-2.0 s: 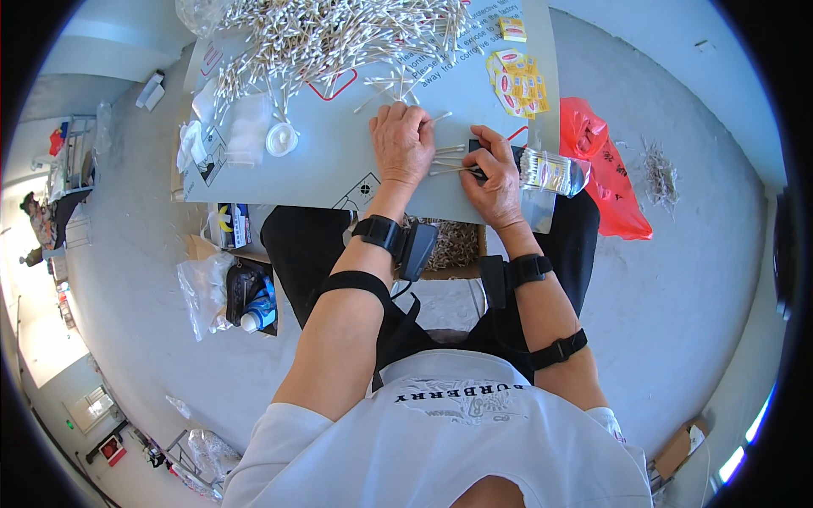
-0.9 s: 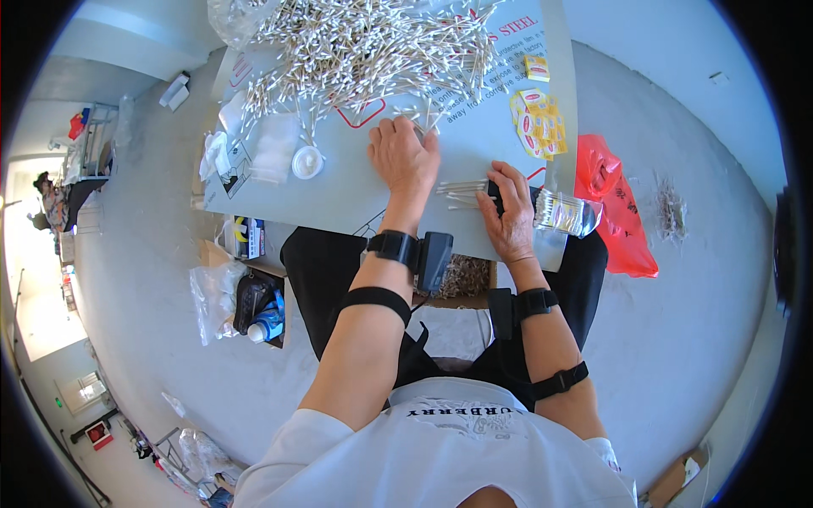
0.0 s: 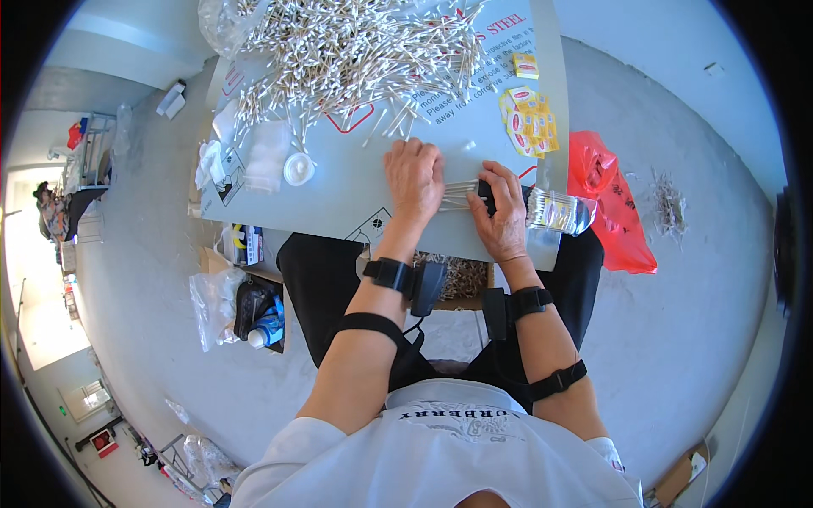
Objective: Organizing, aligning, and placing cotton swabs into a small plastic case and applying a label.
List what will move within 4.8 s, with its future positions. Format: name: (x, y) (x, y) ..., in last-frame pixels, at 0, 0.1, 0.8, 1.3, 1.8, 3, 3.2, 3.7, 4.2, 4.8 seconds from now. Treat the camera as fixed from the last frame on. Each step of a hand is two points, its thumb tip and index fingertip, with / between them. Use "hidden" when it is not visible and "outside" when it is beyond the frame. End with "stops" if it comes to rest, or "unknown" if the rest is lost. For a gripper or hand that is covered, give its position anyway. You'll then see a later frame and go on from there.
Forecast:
bunch of cotton swabs: (460, 196) (464, 195) (459, 196) (457, 194) (456, 193) (456, 193) (460, 194) (465, 197) (474, 179) (470, 187)
left hand: (438, 163)/(436, 159) (443, 176)/(442, 168) (431, 166)/(424, 160) (402, 133)/(391, 130) (400, 136)/(396, 140) (409, 151)/(404, 150) (425, 164)/(426, 159) (446, 153)/(447, 146) (486, 202)/(466, 149) (465, 211)/(463, 183)

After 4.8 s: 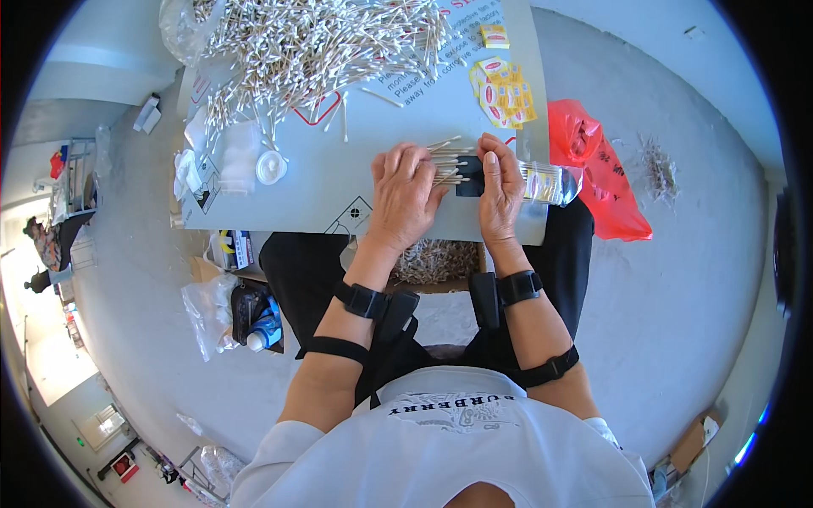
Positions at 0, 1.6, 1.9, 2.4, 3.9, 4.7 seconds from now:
left hand: (444, 190)/(437, 161) (425, 139)/(430, 131) (403, 140)/(393, 115) (394, 137)/(396, 116) (444, 206)/(408, 147) (455, 189)/(432, 140)
right hand: (490, 152)/(483, 140) (486, 152)/(481, 141) (480, 140)/(474, 122) (494, 141)/(482, 122) (493, 201)/(486, 197) (462, 191)/(461, 147)

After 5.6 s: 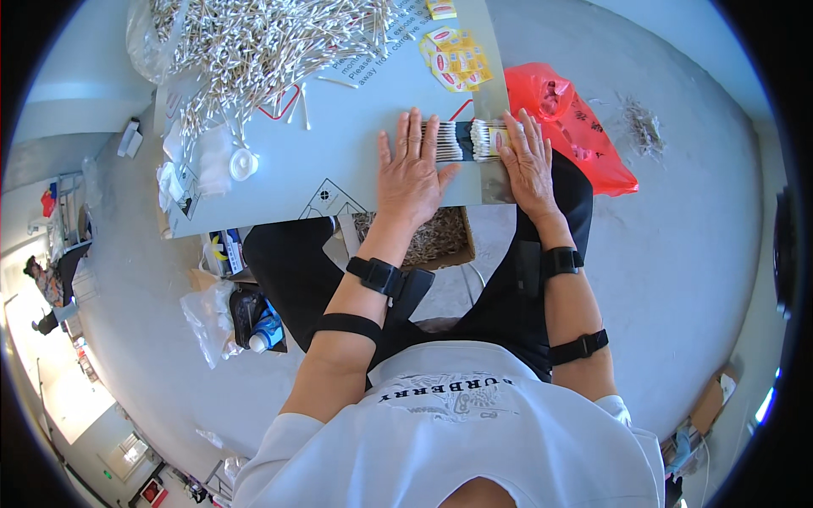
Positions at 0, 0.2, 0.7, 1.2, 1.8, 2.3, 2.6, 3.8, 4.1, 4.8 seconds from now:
bunch of cotton swabs: (442, 141) (459, 140) (473, 140) (459, 136) (459, 138) (459, 137) (459, 134) (452, 132) stops
left hand: (458, 165)/(434, 116) (474, 168)/(450, 117) (488, 169)/(462, 118) (464, 167)/(464, 160) (453, 169)/(453, 168) (455, 172)/(459, 167) (458, 173)/(462, 168) (468, 177)/(458, 174) (448, 159)/(447, 160) (429, 156)/(430, 147)

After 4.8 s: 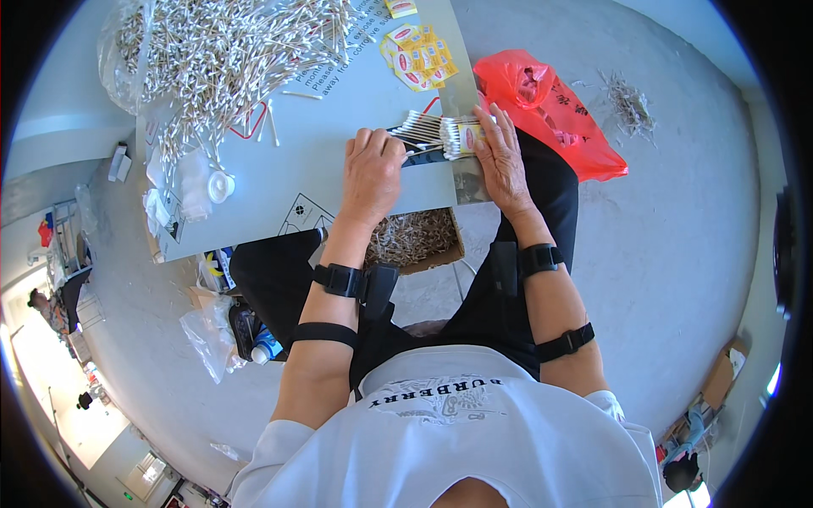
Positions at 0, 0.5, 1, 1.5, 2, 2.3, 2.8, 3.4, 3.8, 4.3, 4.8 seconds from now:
small clear bag of cotton swabs with yellow label: (467, 137) (467, 136) (500, 135) (488, 135) stops
bunch of cotton swabs: (420, 131) (427, 136) (397, 133) (381, 134) (381, 136) (387, 141) (388, 139) (396, 141) (401, 145) (403, 143) (410, 143)
left hand: (400, 159)/(400, 151) (440, 155)/(416, 108) (403, 154)/(376, 110) (362, 173)/(359, 168) (377, 169)/(364, 145) (347, 121)/(334, 99) (365, 149)/(354, 110) (360, 116)/(350, 92) (377, 126)/(359, 98) (417, 164)/(390, 118) (420, 164)/(396, 119)
right hand: (472, 139)/(475, 110) (473, 138)/(477, 109) (436, 153)/(433, 139) (413, 140)/(412, 132) (394, 148)/(392, 136) (413, 128)/(415, 103) (417, 173)/(410, 139) (414, 125)/(418, 97) (425, 118)/(421, 95) (435, 154)/(435, 105) (424, 160)/(412, 127)

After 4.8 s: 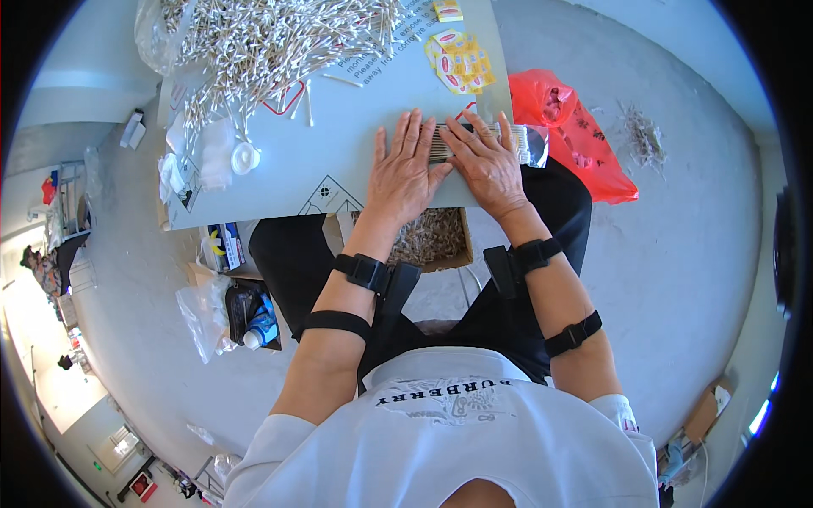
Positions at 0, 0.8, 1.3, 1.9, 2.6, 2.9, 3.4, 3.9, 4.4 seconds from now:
small clear bag of cotton swabs with yellow label: (523, 145) (498, 142) (492, 144) (497, 146) stops
bunch of cotton swabs: (440, 144) (443, 142) (472, 142) stops
left hand: (447, 165)/(429, 119) (448, 163)/(432, 118) (488, 166)/(464, 116) (459, 122)/(436, 96) (458, 124)/(440, 95) (464, 124)/(454, 93) (461, 167)/(464, 160) (445, 173)/(445, 173) (460, 157)/(459, 139)
right hand: (450, 162)/(443, 128) (496, 145)/(506, 110) (493, 146)/(494, 114) (522, 129)/(512, 118) stops

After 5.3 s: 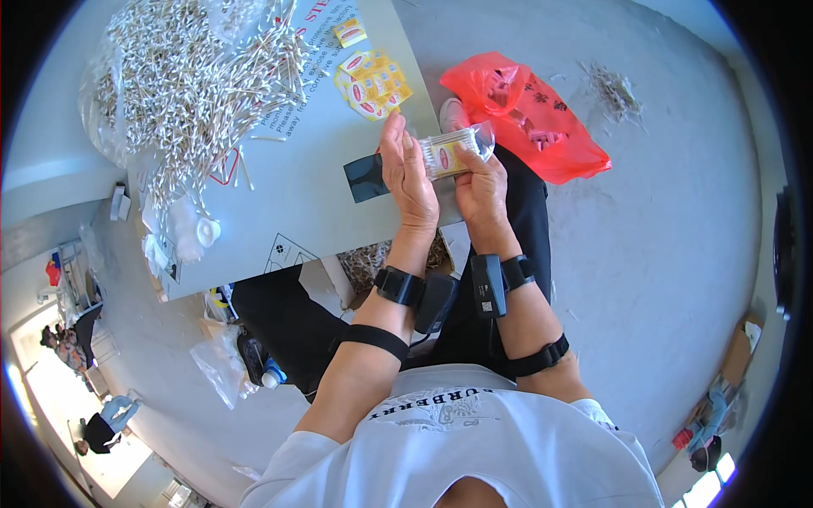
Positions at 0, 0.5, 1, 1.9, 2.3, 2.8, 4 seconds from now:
small clear bag of cotton swabs with yellow label: (457, 151) (472, 149) (477, 142) (484, 143) (519, 139) (462, 173) (369, 209)
bunch of cotton swabs: (429, 156) (447, 155) hidden hidden hidden hidden hidden
left hand: (403, 136)/(395, 112) (415, 157)/(404, 130) (436, 165)/(418, 138) (471, 160)/(432, 129) (516, 155)/(496, 115) (439, 197)/(452, 184) (364, 216)/(362, 202)
right hand: (455, 144)/(463, 127) (468, 142)/(472, 125) (461, 143)/(469, 120) (480, 129)/(477, 121) (508, 124)/(504, 113) (462, 152)/(449, 150) (387, 206)/(375, 199)

